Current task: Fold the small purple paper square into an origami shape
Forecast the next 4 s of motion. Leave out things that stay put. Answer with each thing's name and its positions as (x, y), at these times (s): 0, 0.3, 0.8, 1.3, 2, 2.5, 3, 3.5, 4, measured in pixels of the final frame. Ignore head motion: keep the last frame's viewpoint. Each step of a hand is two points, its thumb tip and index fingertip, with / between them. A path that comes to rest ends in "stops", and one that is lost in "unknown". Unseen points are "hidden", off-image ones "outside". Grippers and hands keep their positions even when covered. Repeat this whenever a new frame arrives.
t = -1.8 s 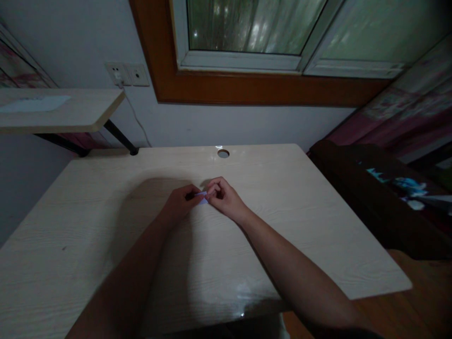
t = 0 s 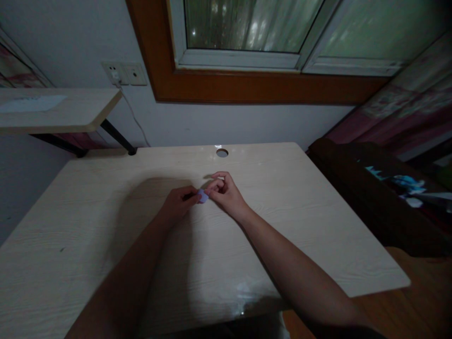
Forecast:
left hand: (201, 197)/(201, 199) (200, 195)/(202, 198) (199, 193)/(200, 200) (199, 192)/(200, 198) (200, 192)/(199, 196) (198, 192)/(197, 196) (198, 191)/(196, 195) (201, 193)/(199, 194) (196, 189)/(195, 184)
right hand: (205, 193)/(213, 178) (205, 194)/(210, 180) (208, 190)/(215, 178) (212, 185)/(214, 177) (206, 192)/(208, 188) (207, 191)/(209, 185) (210, 186)/(211, 182) (205, 194)/(206, 185) (208, 190)/(206, 182)

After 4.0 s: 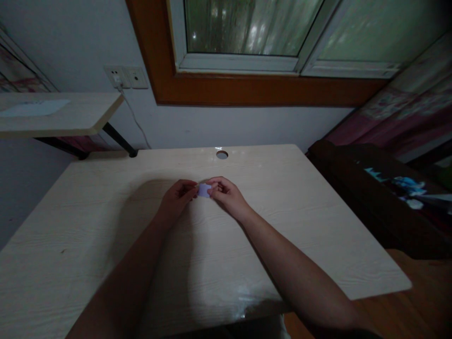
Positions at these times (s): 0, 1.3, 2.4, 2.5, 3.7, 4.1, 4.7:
left hand: (197, 191)/(195, 186) (202, 197)/(202, 194) stops
right hand: (209, 192)/(207, 185) (207, 194)/(207, 184) (207, 196)/(208, 184) (207, 196)/(208, 186) (205, 196)/(205, 196) (205, 196)/(206, 193) (205, 196)/(207, 192)

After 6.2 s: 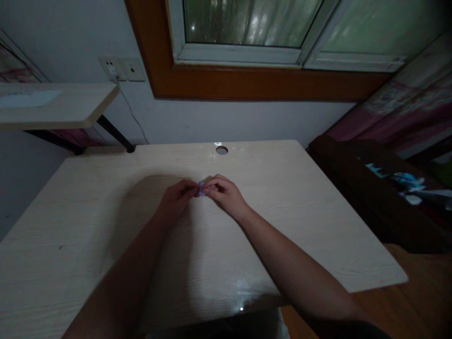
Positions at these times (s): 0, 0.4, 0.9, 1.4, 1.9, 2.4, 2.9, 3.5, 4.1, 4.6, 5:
left hand: (197, 190)/(199, 188) (200, 194)/(200, 190) (201, 193)/(199, 189) (198, 192)/(199, 190) (199, 191)/(195, 181) (198, 188)/(193, 181) (200, 191)/(195, 186) (201, 192)/(196, 186) (202, 192)/(200, 190) (203, 193)/(202, 194) (201, 194)/(199, 196)

